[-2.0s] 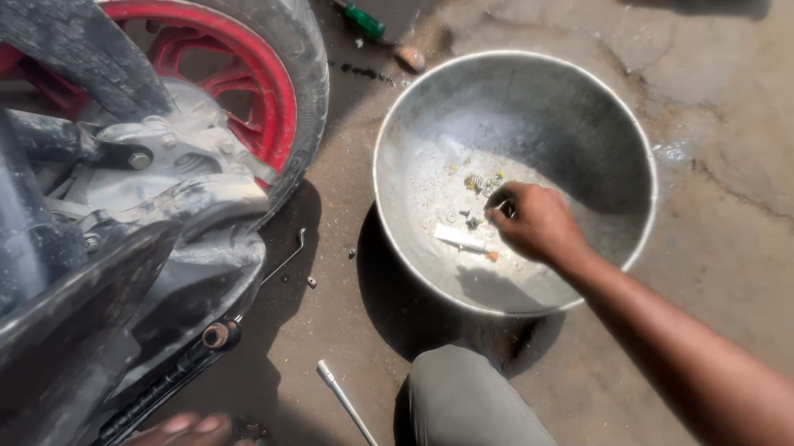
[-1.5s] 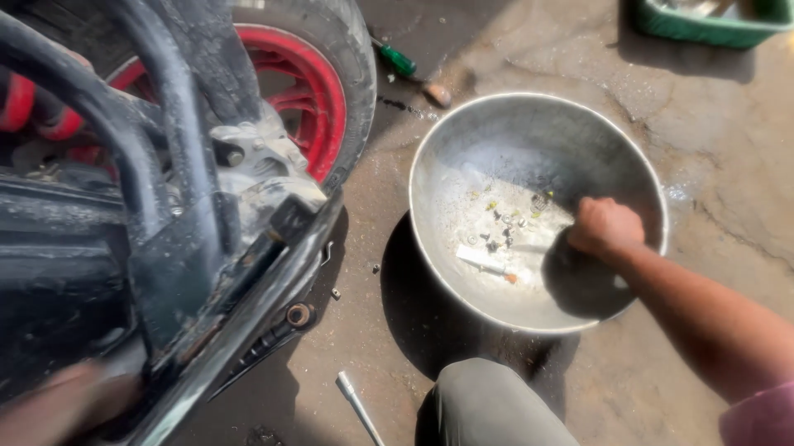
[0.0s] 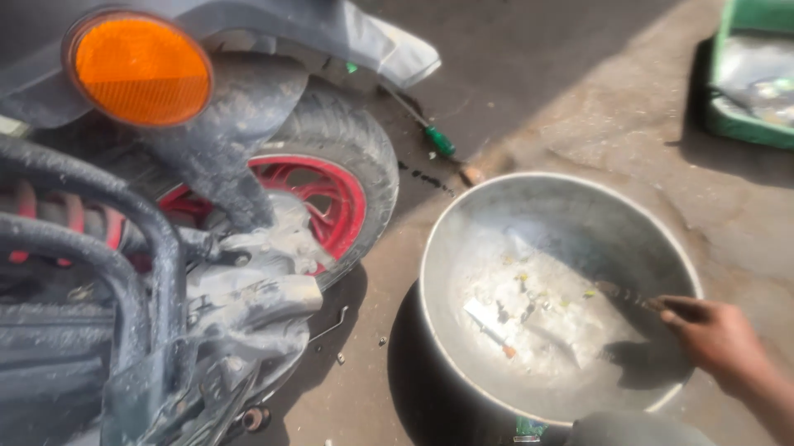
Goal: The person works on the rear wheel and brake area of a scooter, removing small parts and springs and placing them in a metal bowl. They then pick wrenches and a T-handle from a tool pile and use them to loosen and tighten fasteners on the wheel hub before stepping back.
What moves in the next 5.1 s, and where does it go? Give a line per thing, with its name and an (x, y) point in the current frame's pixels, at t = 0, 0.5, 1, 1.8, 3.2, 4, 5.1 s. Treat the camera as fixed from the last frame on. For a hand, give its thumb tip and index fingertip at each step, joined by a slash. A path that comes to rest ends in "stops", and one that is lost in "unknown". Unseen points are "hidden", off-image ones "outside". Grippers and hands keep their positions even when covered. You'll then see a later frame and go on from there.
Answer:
coil springs: (627, 295) hidden hidden (354, 289) (324, 280) (317, 301) (326, 284)
large metal bowl: (561, 299) (537, 248) (506, 182) stops

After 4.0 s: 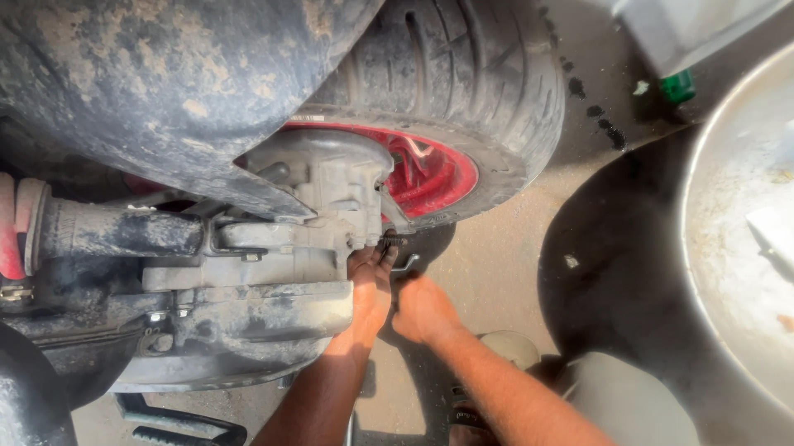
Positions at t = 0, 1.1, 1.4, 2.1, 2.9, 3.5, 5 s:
left hand: (369, 244)/(363, 231) (380, 246)/(386, 241) (380, 247)/(384, 245) (369, 252)/(369, 246) (391, 246)/(397, 243) (379, 249)/(376, 244) (379, 235)/(386, 233)
right hand: (404, 313)/(405, 298) (399, 249)/(402, 250) (400, 260)/(399, 252) (387, 265)/(387, 257) (400, 255)/(409, 248) (411, 261)/(412, 240) (404, 253)/(416, 252)

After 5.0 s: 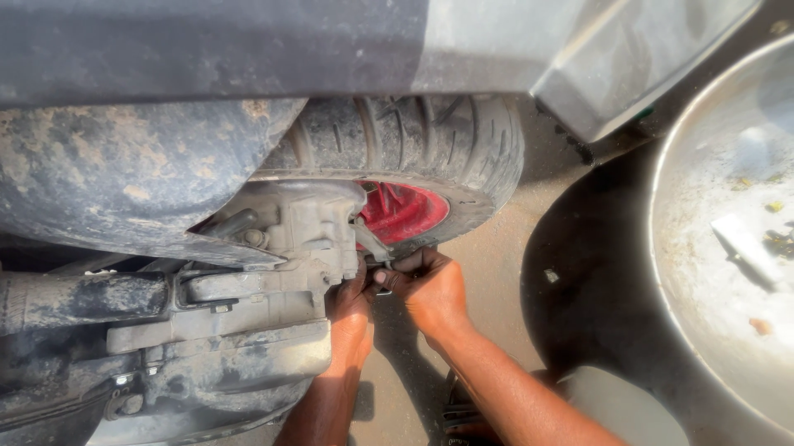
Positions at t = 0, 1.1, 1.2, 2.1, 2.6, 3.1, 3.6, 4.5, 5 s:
right hand: (381, 275)/(393, 274) (389, 265)/(386, 277) (388, 263)/(386, 275) (386, 266)/(388, 244) (388, 265)/(395, 244) (395, 264)/(402, 258) (398, 262)/(395, 245) (394, 263)/(390, 246) (392, 266)/(387, 244)

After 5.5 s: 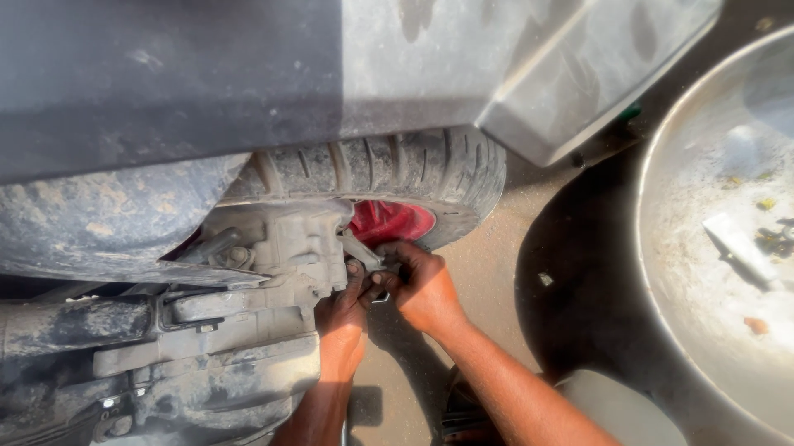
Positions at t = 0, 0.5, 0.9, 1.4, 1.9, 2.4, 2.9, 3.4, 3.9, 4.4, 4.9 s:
left hand: (352, 265)/(358, 260) (355, 268)/(351, 261) (354, 266)/(357, 263) (353, 268)/(357, 260) (351, 269)/(356, 264) (352, 267)/(357, 262) (348, 274)/(345, 265) (351, 288)/(370, 287) (355, 278)/(374, 286) (362, 279)/(369, 310) (362, 280)/(359, 288)
right hand: (379, 276)/(378, 252) (377, 275)/(376, 255) (380, 275)/(382, 258) (376, 276)/(377, 258) (376, 278)/(387, 252) (370, 273)/(374, 255) (364, 281)/(365, 261) (363, 277)/(357, 258) (370, 272)/(359, 259) (408, 279)/(397, 274) (392, 269)/(385, 256)

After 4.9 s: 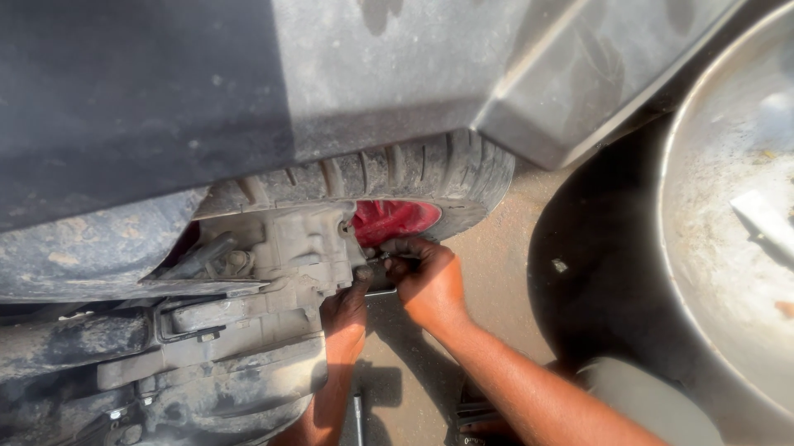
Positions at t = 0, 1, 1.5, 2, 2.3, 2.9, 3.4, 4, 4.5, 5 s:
left hand: (365, 272)/(364, 280) (363, 274)/(360, 269) (365, 285)/(363, 274) (363, 269)/(367, 284) (361, 268)/(374, 275) (378, 261)/(380, 252) (363, 278)/(365, 269) (365, 274)/(361, 267) stops
right hand: (393, 262)/(385, 250) (390, 240)/(388, 283) (374, 240)/(377, 279) (373, 252)/(373, 253) (377, 239)/(380, 279) (386, 249)/(389, 250) (383, 259)/(377, 256) (381, 251)/(382, 269) (386, 260)/(384, 267) (379, 251)/(391, 273)

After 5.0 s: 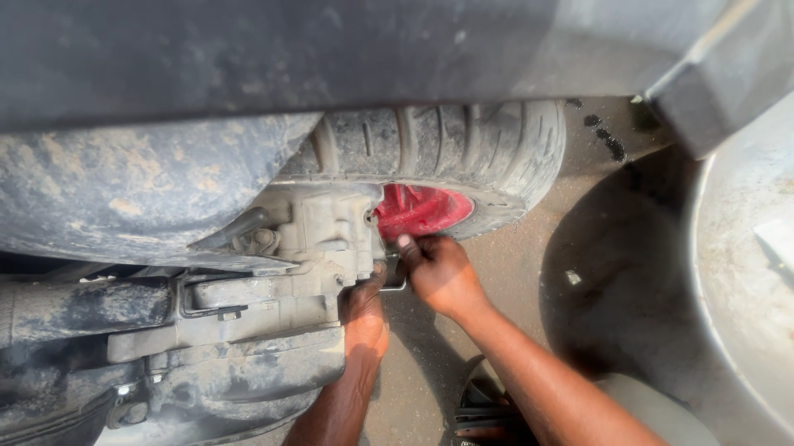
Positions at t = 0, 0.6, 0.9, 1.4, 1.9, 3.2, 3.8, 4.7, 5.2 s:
right hand: (397, 243)/(405, 267) (397, 244)/(396, 255) (396, 249)/(393, 258) (397, 250)/(399, 255) (402, 247)/(399, 257) (405, 256)/(398, 246) (407, 263)/(399, 249) (403, 263)/(396, 247) (406, 242)/(399, 257)

